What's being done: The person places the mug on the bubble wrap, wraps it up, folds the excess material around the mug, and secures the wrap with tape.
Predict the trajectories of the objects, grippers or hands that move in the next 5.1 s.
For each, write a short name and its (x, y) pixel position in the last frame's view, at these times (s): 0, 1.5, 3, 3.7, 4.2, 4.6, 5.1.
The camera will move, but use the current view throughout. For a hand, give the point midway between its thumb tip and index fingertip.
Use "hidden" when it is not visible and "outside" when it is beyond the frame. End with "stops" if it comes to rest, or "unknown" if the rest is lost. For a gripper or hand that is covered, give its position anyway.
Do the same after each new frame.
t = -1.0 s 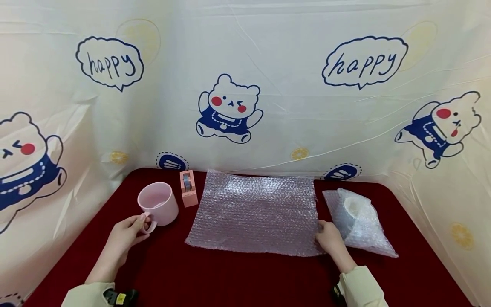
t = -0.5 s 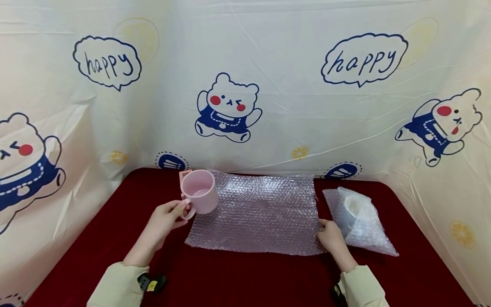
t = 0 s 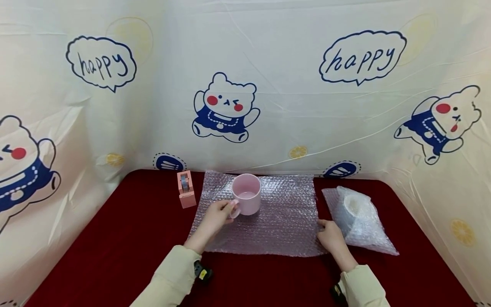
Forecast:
pink mug: (246, 194) (263, 198) stops
bubble wrap sheet: (257, 217) (257, 217) (252, 218) (239, 212) stops
left hand: (227, 206) (245, 204) (196, 207) (196, 205) (195, 202) (195, 203) (205, 189)
right hand: (314, 228) (313, 226) (301, 207) (281, 185) (264, 199) (261, 202) (260, 201)

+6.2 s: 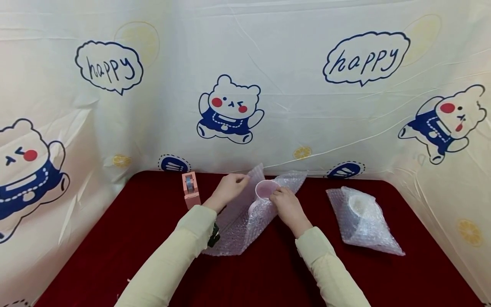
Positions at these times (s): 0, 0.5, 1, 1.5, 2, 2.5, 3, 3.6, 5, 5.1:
bubble wrap sheet: (252, 211) (256, 212) (257, 212) (261, 210) (261, 210) (259, 210) (260, 210) (265, 206) stops
left hand: (242, 183) (256, 188) (259, 188) (258, 186) (254, 186) stops
right hand: (268, 202) (269, 203) (268, 203) (267, 204) (266, 203) (267, 205) (265, 204) (286, 188) (277, 184) (276, 183)

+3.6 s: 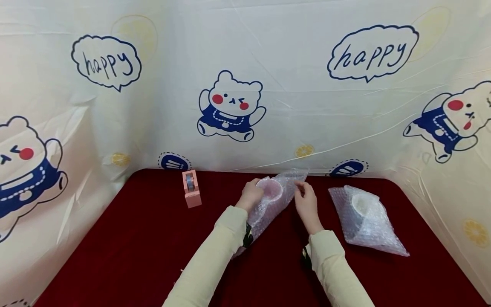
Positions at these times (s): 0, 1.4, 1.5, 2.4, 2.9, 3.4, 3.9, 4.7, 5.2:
bubble wrap sheet: (267, 206) (268, 202) (268, 203) (268, 203) (267, 204) (267, 205) (259, 214) stops
left hand: (254, 186) (255, 186) (255, 186) (255, 185) (256, 186) (256, 184) (249, 182) (238, 216) (237, 215)
right hand: (288, 187) (279, 183) (278, 182) (274, 177) (270, 179) stops

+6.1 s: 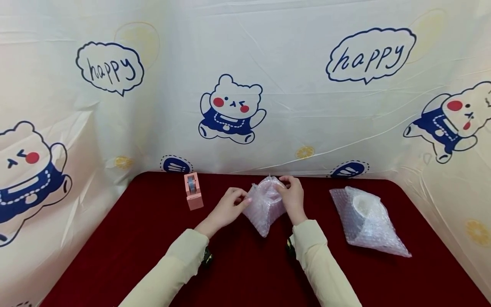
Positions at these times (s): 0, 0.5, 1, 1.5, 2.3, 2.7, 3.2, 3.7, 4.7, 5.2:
left hand: (244, 201) (255, 196) (254, 193) (255, 190) (209, 180) (184, 187) (183, 194) (185, 190) (182, 190) (180, 188)
right hand: (270, 184) (271, 183) (269, 182) (261, 189) stops

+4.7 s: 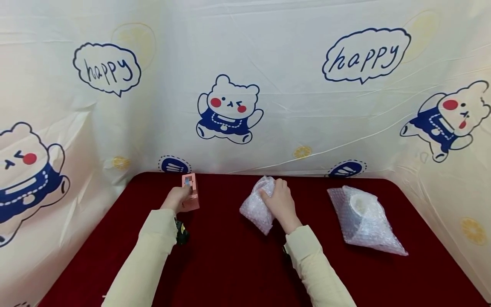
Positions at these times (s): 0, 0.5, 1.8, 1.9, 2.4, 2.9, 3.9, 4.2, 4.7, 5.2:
strip of clear tape: hidden hidden (187, 195) (187, 197) (186, 203) stops
left hand: (180, 190) (178, 188) (175, 199) (176, 200) (179, 203) (174, 208) stops

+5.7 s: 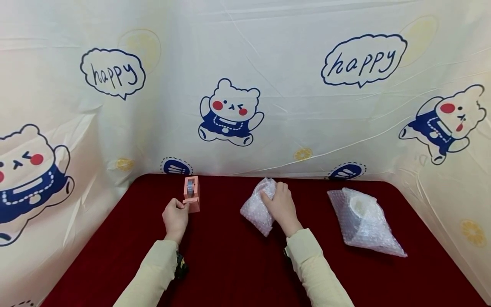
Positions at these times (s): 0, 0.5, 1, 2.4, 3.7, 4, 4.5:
strip of clear tape: (187, 205) (184, 210) (195, 205) (260, 184) (267, 183) stops
left hand: (178, 207) (175, 212) (187, 207) (253, 188) (254, 193) stops
right hand: (261, 190) (261, 189) (261, 189) (259, 193) (264, 183) (267, 182) (268, 181)

